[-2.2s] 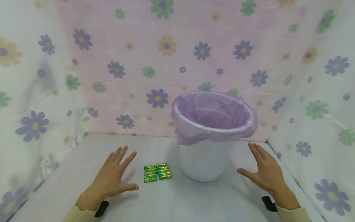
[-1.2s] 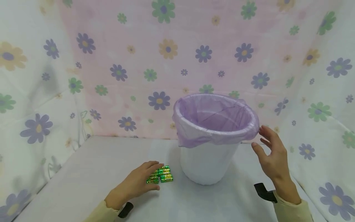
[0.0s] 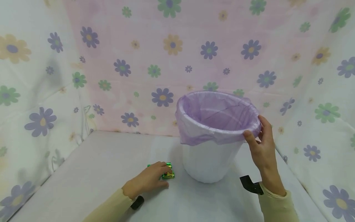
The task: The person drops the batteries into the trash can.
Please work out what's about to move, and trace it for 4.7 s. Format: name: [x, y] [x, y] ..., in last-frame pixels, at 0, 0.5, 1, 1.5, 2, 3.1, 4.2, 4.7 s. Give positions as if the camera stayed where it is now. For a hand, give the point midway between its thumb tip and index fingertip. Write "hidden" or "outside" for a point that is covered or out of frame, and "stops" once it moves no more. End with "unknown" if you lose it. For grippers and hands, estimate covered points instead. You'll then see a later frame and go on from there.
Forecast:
green and gold battery: [169, 177] [170, 179] [172, 182] [172, 182] [169, 180] [166, 112] [217, 114] [218, 115]
left hand: [167, 180] [168, 183] [168, 185] [169, 186] [167, 183] [163, 117] [212, 117] [213, 118]

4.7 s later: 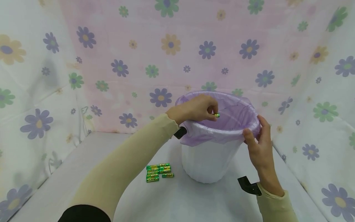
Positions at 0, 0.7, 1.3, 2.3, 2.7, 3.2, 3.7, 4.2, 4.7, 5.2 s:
green and gold battery: [153, 180] [153, 180] [153, 180] [153, 180] [153, 180] [153, 180] [156, 183] [157, 185] [158, 185] [157, 170]
left hand: [212, 118] [208, 116] [175, 118] [155, 161] [153, 173] [151, 182] [153, 186] [155, 189] [155, 187] [154, 172]

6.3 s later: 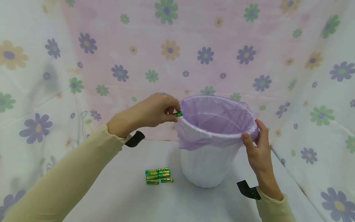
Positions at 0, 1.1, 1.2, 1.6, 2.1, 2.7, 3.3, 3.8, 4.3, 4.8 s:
green and gold battery: [178, 114] [215, 115] [216, 116] [219, 118] hidden hidden hidden hidden hidden hidden
left hand: [174, 118] [211, 119] [212, 120] [214, 122] [214, 121] [211, 120] [189, 121] [168, 136] [165, 156] [166, 172]

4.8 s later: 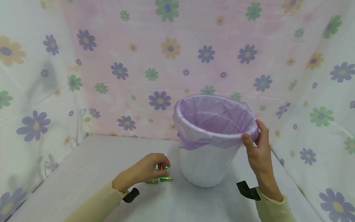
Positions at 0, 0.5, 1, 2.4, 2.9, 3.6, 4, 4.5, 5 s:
green and gold battery: [166, 179] [166, 179] [166, 179] [169, 184] [168, 184] [169, 174] [169, 158] [174, 132] [193, 113]
left hand: [166, 171] [165, 180] [165, 182] [167, 187] [166, 186] [167, 177] [167, 161] [171, 135] [190, 118]

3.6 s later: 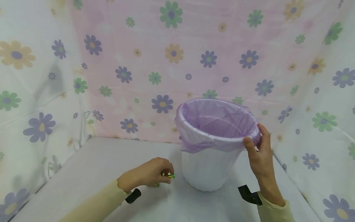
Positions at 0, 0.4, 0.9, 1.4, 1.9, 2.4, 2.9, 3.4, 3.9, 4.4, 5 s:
green and gold battery: [171, 176] [172, 159] [177, 133] [196, 116] [215, 118] [222, 123] [221, 123] hidden hidden hidden hidden
left hand: [168, 180] [169, 163] [173, 138] [192, 121] [210, 121] [217, 126] [217, 127] [217, 126] [208, 122] [189, 123] [169, 144]

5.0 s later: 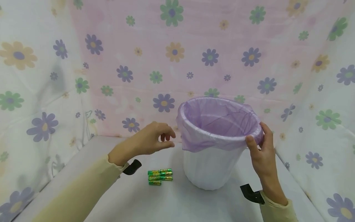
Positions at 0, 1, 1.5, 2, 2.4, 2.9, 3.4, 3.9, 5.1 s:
green and gold battery: [155, 183] [155, 183] [155, 183] [156, 184] [158, 186] [158, 187] [157, 178] [158, 161] [185, 109]
left hand: [170, 143] [159, 176] [156, 185] [155, 187] [156, 190] [156, 189] [156, 182] [157, 163] [183, 113]

